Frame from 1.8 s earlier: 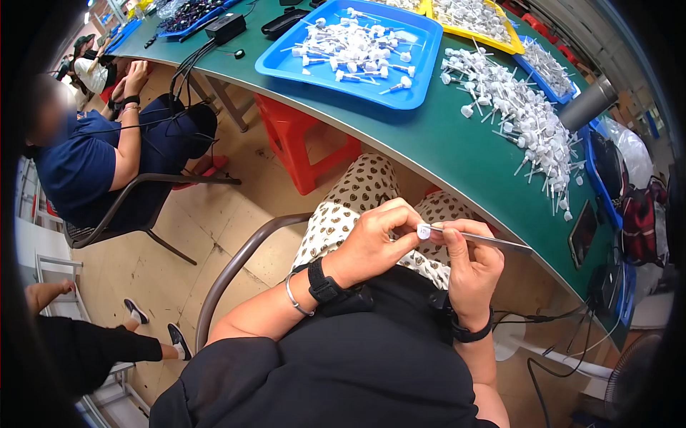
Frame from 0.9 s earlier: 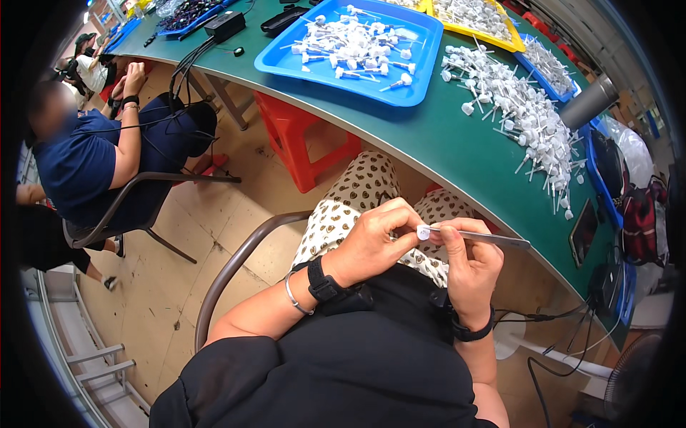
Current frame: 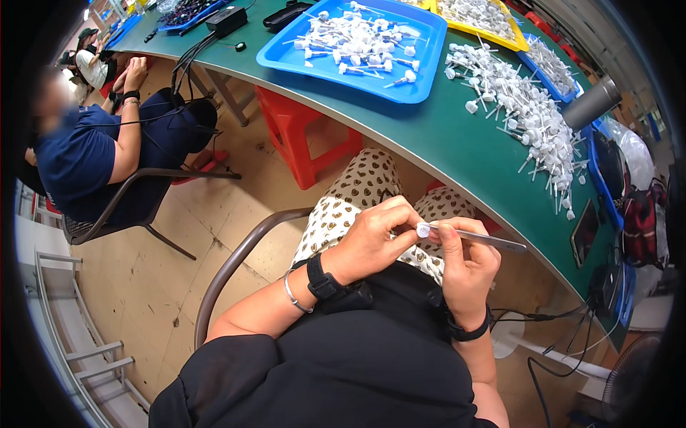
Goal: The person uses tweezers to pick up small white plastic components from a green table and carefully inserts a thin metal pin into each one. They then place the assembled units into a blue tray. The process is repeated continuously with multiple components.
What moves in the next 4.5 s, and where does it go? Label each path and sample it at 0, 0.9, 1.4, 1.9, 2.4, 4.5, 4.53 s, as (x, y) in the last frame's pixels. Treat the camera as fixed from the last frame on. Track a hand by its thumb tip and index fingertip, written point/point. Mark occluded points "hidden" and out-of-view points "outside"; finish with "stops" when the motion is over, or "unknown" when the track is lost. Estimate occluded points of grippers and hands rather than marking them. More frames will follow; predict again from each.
metal tweezers: (479, 238) (498, 237) (538, 236) (550, 241) (547, 240) (495, 236) (495, 237)
white plastic component with stem: (422, 230) (418, 215) hidden hidden hidden hidden hidden
white plastic component with stem: (472, 106) (472, 106) (472, 106) (484, 115) (498, 126) (432, 227) (432, 227)
left hand: (420, 233)/(420, 230) (418, 224)/(421, 216) (367, 40)/(367, 21) (467, 105)/(469, 105) (500, 140)/(495, 131) (425, 232)/(432, 222) (425, 233)/(432, 223)
right hand: (441, 227)/(441, 226) (468, 227)/(470, 217) (521, 224)/(518, 213) (533, 226)/(530, 217) (537, 227)/(531, 214) (463, 223)/(458, 222) (462, 224)/(457, 222)

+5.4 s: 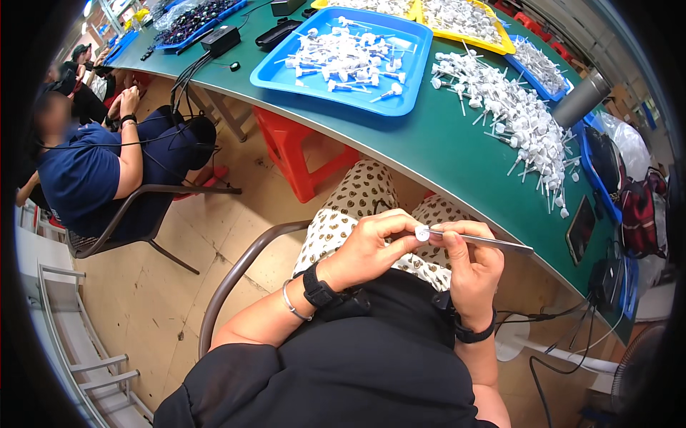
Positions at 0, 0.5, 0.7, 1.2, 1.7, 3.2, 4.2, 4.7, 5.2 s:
metal tweezers: (481, 240) (480, 240) (480, 240) (479, 240) (479, 239) (497, 239) (520, 213) (563, 195) (567, 195)
white plastic component with stem: (421, 232) (420, 233) (421, 234) (420, 235) (419, 233) (410, 171) (374, 169) (359, 138) (367, 146)
left hand: (419, 240)/(424, 234) (417, 239)/(422, 231) (417, 240)/(422, 233) (416, 240)/(421, 234) (414, 239)/(420, 232) (413, 183)/(418, 181) (379, 177)/(387, 171) (358, 142)/(371, 139) (367, 149)/(379, 147)
right hand: (447, 234)/(444, 229) (446, 232)/(443, 225) (444, 233)/(442, 227) (444, 232)/(441, 227) (445, 231)/(442, 228) (479, 230)/(474, 218) (533, 211)/(517, 201) (569, 197)/(549, 180) (571, 196)/(552, 178)

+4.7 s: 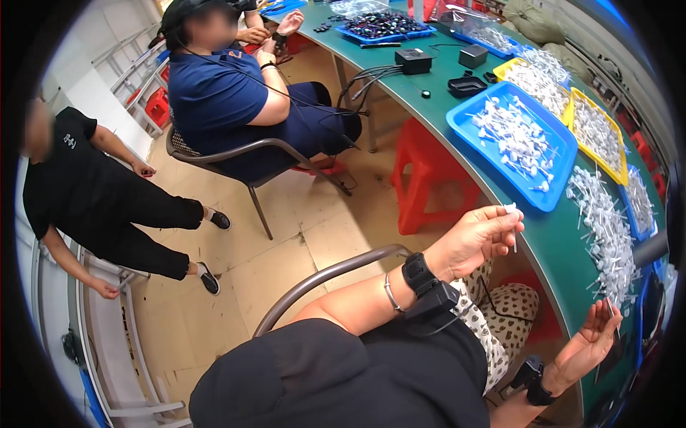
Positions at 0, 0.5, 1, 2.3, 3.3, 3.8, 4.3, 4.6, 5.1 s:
metal tweezers: (614, 318) (616, 318) (617, 318) (565, 335) (561, 333) (561, 332) (560, 331) (560, 332) (555, 335)
white plastic component with stem: (512, 213) (513, 221) (512, 210) (532, 297) (529, 302) (528, 304) stops
left hand: (512, 216)/(519, 218) (513, 224)/(519, 227) (510, 212)/(519, 214) (527, 303)/(534, 296) (522, 306)/(531, 300) (522, 306)/(530, 300) (520, 307)/(529, 301) stops
right hand: (617, 320)/(610, 303) (619, 320)/(612, 302) (623, 318)/(616, 301) (550, 318)/(556, 308) (545, 312)/(547, 309) (544, 311)/(546, 309) (544, 311)/(545, 309) (544, 311)/(544, 310) (537, 312)/(540, 310)

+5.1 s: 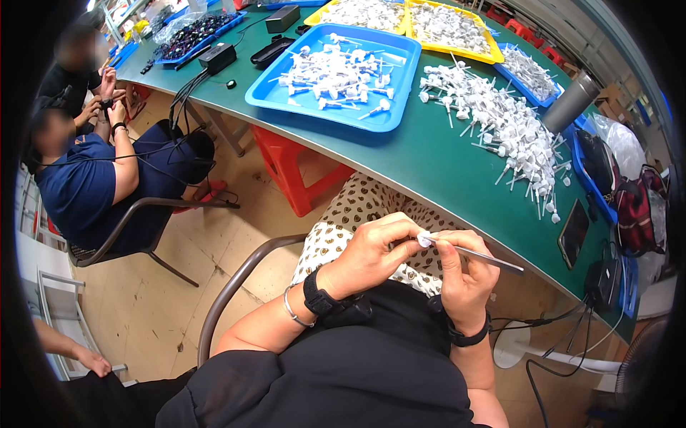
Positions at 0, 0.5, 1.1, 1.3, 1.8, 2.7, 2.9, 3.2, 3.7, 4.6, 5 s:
metal tweezers: (477, 256) (489, 247) (478, 248) (477, 248) (476, 252) (478, 247) (478, 251) (477, 254) (494, 251) (488, 252) (480, 254)
right hand: (439, 242)/(441, 239) (458, 240)/(459, 230) (443, 240)/(444, 232) (443, 238)/(441, 232) (443, 240)/(444, 233) (449, 238)/(444, 232) (447, 238)/(444, 232) (442, 241)/(441, 237) (462, 240)/(464, 230) (454, 242)/(455, 233) (445, 242)/(448, 233)

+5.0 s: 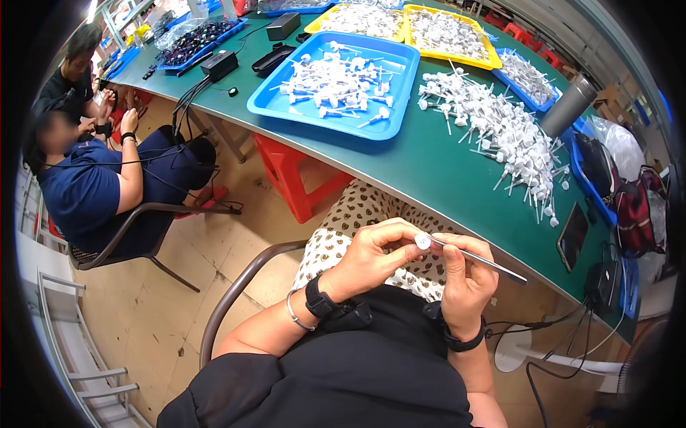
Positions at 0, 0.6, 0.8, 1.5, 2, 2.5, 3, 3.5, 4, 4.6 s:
metal tweezers: (478, 259) (473, 269) (486, 265) (581, 263) (556, 231) (531, 242) (514, 253) (492, 265) (485, 265) (483, 259)
white plastic component with stem: hidden hidden hidden hidden hidden (444, 213) (424, 224) (427, 234) (421, 240) (422, 245)
left hand: (419, 248)/(427, 241) (421, 250)/(428, 243) (420, 246)/(426, 239) (475, 158)/(475, 141) (488, 166)/(479, 162) (444, 225)/(448, 222) (421, 235)/(429, 227) (424, 244)/(431, 235) (423, 246)/(426, 242) (422, 249)/(426, 242)
right hand: (443, 247)/(446, 238) (437, 251)/(443, 243) (453, 252)/(459, 241) (577, 252)/(569, 239) (562, 224)/(547, 217) (523, 234)/(513, 223) (504, 248)/(496, 231) (464, 258)/(469, 241) (450, 255)/(455, 242) (450, 248)/(452, 243)

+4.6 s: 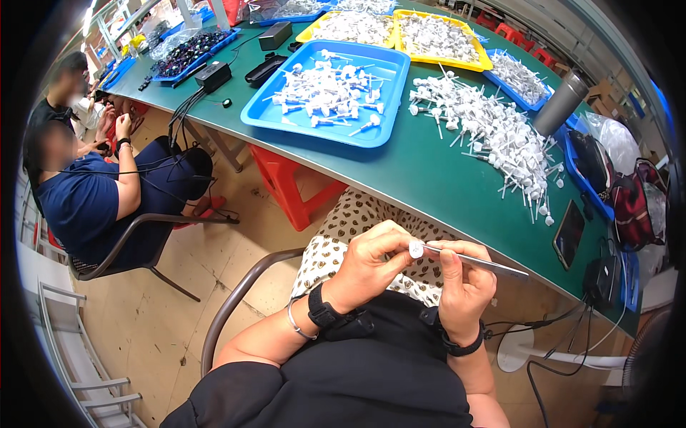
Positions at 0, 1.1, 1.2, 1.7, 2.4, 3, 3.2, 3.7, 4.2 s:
metal tweezers: (477, 261) (475, 261) (476, 263) (475, 262) (475, 271) (473, 269) (466, 275) (470, 268) (474, 261)
right hand: (444, 252)/(446, 246) (441, 250)/(440, 249) (442, 250)/(440, 249) (442, 251)/(440, 247) (436, 258)/(441, 251) (435, 256)/(438, 252) (427, 258)/(435, 253) (431, 256)/(437, 249) (438, 250)/(439, 246)

